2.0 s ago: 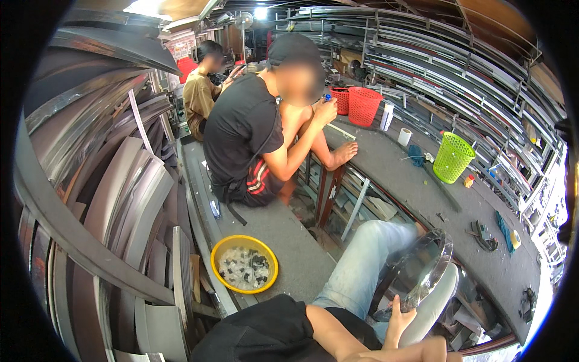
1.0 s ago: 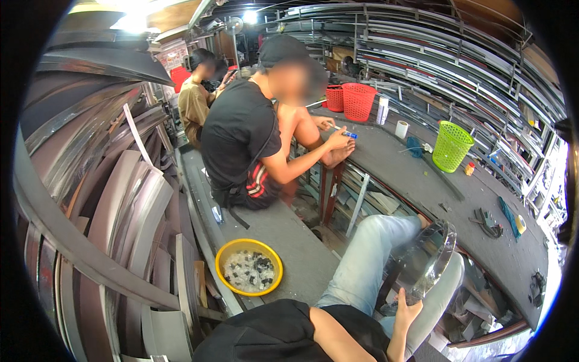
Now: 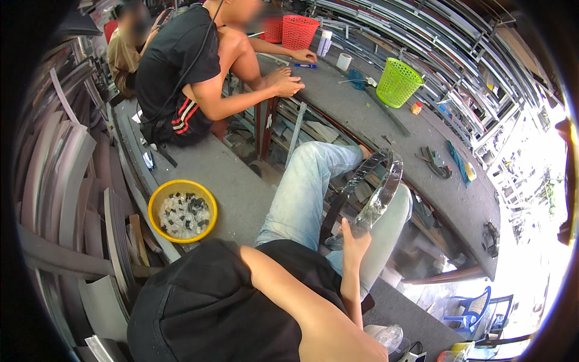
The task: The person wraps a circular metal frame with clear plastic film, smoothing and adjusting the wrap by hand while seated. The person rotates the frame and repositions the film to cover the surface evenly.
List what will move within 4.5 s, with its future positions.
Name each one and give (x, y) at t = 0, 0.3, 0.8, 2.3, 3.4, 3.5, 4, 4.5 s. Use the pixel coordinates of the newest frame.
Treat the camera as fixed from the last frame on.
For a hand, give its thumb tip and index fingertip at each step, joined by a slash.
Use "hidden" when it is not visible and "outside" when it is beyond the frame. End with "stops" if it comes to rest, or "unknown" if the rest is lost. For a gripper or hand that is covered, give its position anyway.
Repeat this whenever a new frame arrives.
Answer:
black metal ring wrapped in clear film: (367, 193) (368, 194) (369, 179) (377, 187) (394, 175) (394, 168) (411, 165) (385, 180)
left hand: outside outside (392, 203)/(382, 162) (326, 178)/(334, 182) unknown
right hand: (344, 220)/(347, 222) (344, 221)/(347, 223) (344, 224)/(348, 221) (334, 228)/(341, 230) (373, 188)/(376, 191) (367, 190)/(370, 194) (380, 184)/(385, 187) (367, 189)/(373, 194)

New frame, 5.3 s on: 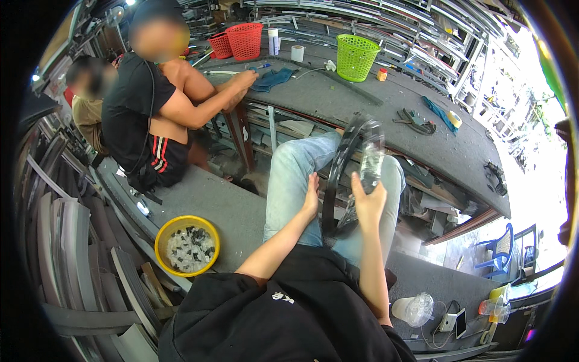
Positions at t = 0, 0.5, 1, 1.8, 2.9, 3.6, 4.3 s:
black metal ring wrapped in clear film: (356, 174) (348, 173) (349, 165) (337, 178) (370, 137) (367, 167) (493, 135)
right hand: (354, 174)/(358, 179) (343, 178)/(352, 180) (341, 181)/(352, 180) (339, 184)/(348, 180) (370, 179)/(375, 179) (420, 175)/(416, 189) (521, 263)/(502, 245)

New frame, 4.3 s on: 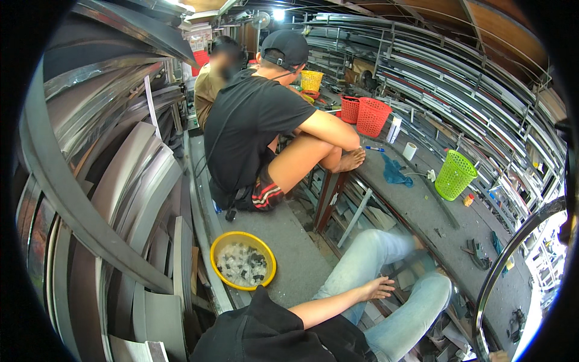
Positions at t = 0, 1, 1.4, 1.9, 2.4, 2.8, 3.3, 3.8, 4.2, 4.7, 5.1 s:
black metal ring wrapped in clear film: (529, 281) (504, 276) (516, 283) (491, 270) (517, 277) (505, 271) (511, 268) (481, 250) (468, 256) (463, 254) (459, 254)
left hand: (387, 277)/(394, 282) (386, 281)/(392, 286) (383, 281)/(389, 286) (382, 281)/(388, 285) (382, 280)/(386, 284) (381, 280)/(385, 284) (429, 256)/(433, 247) (508, 199)/(484, 195) (507, 213)/(493, 211) (492, 203)/(474, 208) (473, 190)/(456, 198)

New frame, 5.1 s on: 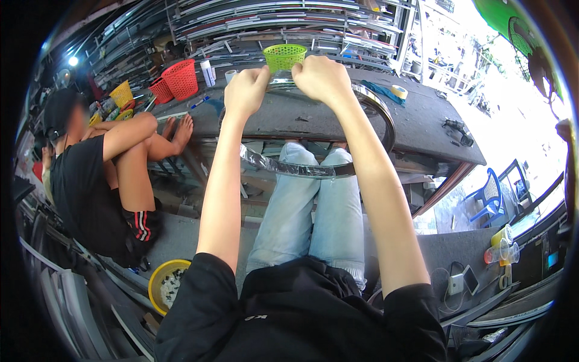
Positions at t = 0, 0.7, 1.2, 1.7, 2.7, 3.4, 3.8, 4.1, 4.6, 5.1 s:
black metal ring wrapped in clear film: (309, 128) (333, 125) (315, 123) (311, 123) (312, 125) (322, 129) (326, 130) (324, 130) (326, 130) (332, 130)
left hand: (269, 66)/(263, 86) (378, 71)/(356, 78) (327, 58)/(317, 70) (300, 60)/(295, 62) (305, 61)/(296, 75) (295, 60)/(287, 68) (295, 58)/(287, 67) (295, 60)/(287, 67) (298, 59)/(290, 67) (341, 67)/(330, 76)
right hand: (297, 67)/(309, 77) (389, 81)/(387, 95) (349, 67)/(355, 82) (328, 63)/(333, 76) (336, 62)/(345, 81) (338, 64)/(341, 82) (340, 63)/(342, 82) (338, 63)/(341, 81) (340, 63)/(341, 82) (380, 76)/(379, 86)

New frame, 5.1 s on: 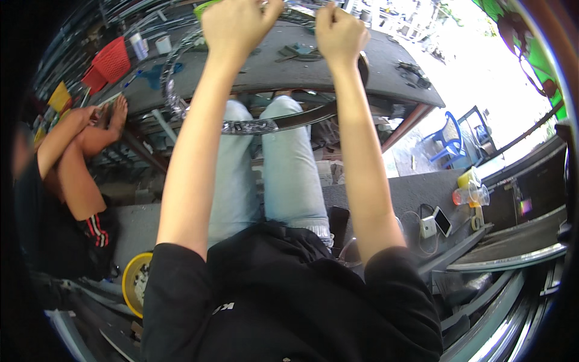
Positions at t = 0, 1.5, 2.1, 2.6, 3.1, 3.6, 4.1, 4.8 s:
black metal ring wrapped in clear film: (266, 72) (239, 84) (236, 75) stops
left hand: outside/(259, 11) (230, 14)/(222, 27) (216, 5)/(210, 16) (221, 2)/(216, 12) (216, 1)/(212, 11) (216, 0)/(213, 10) (215, 2)/(211, 12) (214, 4)/(210, 14)
right hand: (323, 6)/(322, 19) (280, 8)/(287, 18) outside/(277, 9) stops

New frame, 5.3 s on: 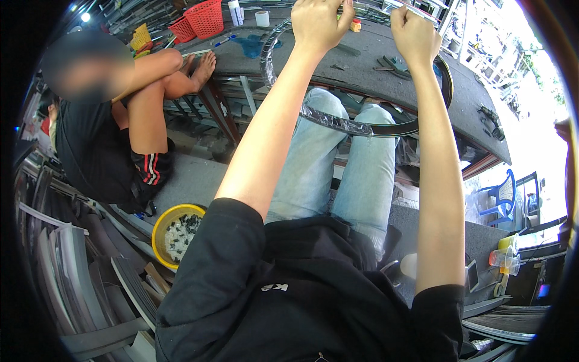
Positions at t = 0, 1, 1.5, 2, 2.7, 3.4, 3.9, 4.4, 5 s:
black metal ring wrapped in clear film: (356, 73) (357, 73) (372, 78) (354, 72) stops
left hand: (350, 2)/(345, 5) (350, 4)/(345, 4) outside (347, 6)/(345, 4) (335, 33)/(336, 4) (332, 36)/(334, 6) stops
right hand: (401, 8)/(403, 25) (397, 11)/(399, 24) (389, 10)/(389, 24) (394, 12)/(397, 26) (401, 13)/(403, 29) stops

